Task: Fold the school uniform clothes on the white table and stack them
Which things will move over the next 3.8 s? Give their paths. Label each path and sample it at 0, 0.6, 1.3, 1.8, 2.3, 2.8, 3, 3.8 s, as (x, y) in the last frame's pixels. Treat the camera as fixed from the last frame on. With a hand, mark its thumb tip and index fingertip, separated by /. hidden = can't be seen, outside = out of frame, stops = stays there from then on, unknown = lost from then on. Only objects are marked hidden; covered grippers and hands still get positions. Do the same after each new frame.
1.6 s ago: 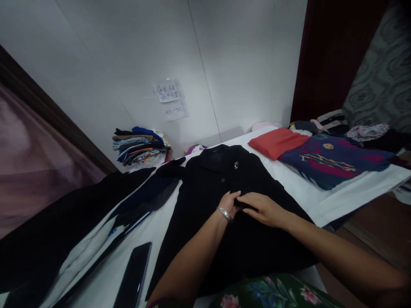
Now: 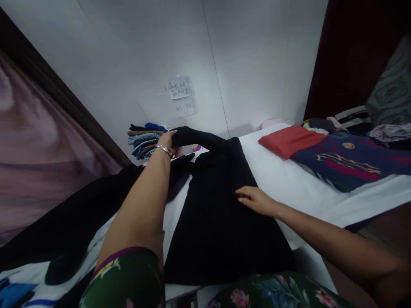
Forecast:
black school uniform blazer: (225, 210) (222, 199) (222, 198) (222, 202) (223, 202) (224, 203) (224, 202) (221, 196)
left hand: (179, 130)/(178, 129) (184, 142)/(180, 140) (231, 193)/(226, 187) (237, 196)/(234, 194) (242, 178)/(236, 179) (236, 184)/(234, 187) (235, 193)/(232, 193) (253, 205)/(244, 193)
right hand: (240, 199)/(234, 194) (229, 168)/(231, 161) unknown

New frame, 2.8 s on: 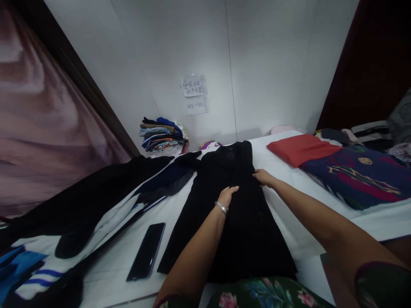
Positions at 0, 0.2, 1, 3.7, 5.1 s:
black school uniform blazer: (227, 204) (227, 203) (223, 197) (221, 201) (261, 190)
left hand: (240, 187)/(238, 189) (239, 195)/(235, 195) (256, 209)/(247, 196) (260, 238)/(242, 203) (206, 236)/(230, 218)
right hand: (252, 175)/(250, 175) (253, 176)/(253, 175) (233, 164)/(235, 160) unknown

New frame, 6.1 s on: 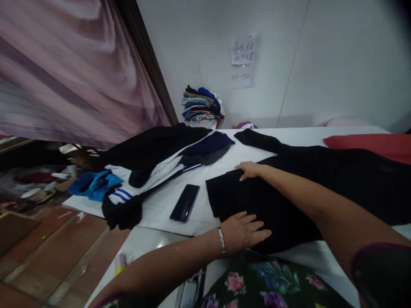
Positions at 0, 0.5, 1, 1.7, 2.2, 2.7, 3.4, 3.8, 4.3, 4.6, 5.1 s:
black school uniform blazer: (302, 188) (277, 177) (278, 178) (279, 172) (287, 173) (288, 173) (283, 177) (275, 172) (280, 175) (290, 177) (292, 180)
left hand: (255, 244)/(271, 235) (212, 199)/(233, 191) (218, 215)/(230, 191) (224, 182)/(224, 183) (225, 173)/(227, 167) (237, 132)/(237, 133) (231, 169)/(225, 163) (225, 171)/(221, 170) (224, 173)/(220, 174) (252, 173)/(248, 163) (239, 184)/(236, 175)
right hand: (240, 182)/(235, 173) (236, 148)/(235, 140) (277, 177)/(270, 167) (400, 212)/outside (393, 204)/(395, 184) (393, 199)/(398, 197) (383, 210)/(381, 189) (380, 202)/(364, 185) (382, 214)/(365, 189) (322, 191)/(321, 170) (297, 195)/(292, 180)

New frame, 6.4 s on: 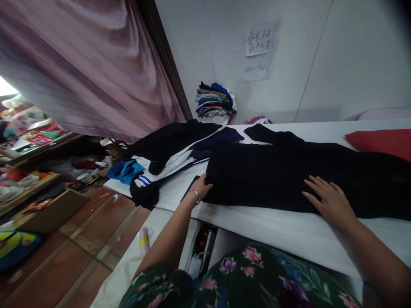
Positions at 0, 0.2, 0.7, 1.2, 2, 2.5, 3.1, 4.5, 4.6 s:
black school uniform blazer: (295, 177) (296, 177) (294, 177) (291, 176) (276, 169) (284, 175) (293, 177) stops
left hand: (212, 185)/(208, 174) (212, 186)/(207, 181) (217, 177)/(213, 176) (216, 168)/(218, 162) (240, 174)/(237, 167) (242, 175)/(237, 168) (250, 162)/(243, 162) (235, 144)/(234, 144) (236, 145)/(235, 146)
right hand: (305, 195)/(303, 181) (305, 195)/(302, 181) (284, 202)/(282, 182) (283, 196)/(280, 180) (328, 190)/(330, 177) (339, 189)/(344, 177) (290, 187)/(289, 175) (274, 187)/(274, 175) (275, 187)/(273, 174)

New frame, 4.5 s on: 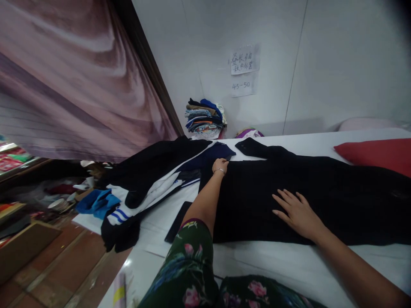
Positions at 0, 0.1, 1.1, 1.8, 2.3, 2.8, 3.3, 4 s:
left hand: (227, 162)/(227, 162) (229, 162)/(228, 163) (217, 162)/(219, 164) (220, 160)/(221, 162) (226, 161)/(226, 163) (229, 165)/(228, 165) unknown

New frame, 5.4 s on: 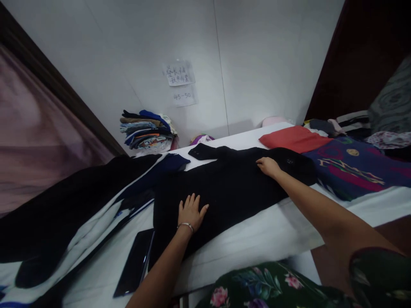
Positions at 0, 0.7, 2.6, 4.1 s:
black school uniform blazer: (231, 190) (234, 191) (236, 192) (252, 185)
right hand: (259, 165)/(255, 164) (233, 150)/(233, 151) (210, 144)/(210, 145) unknown

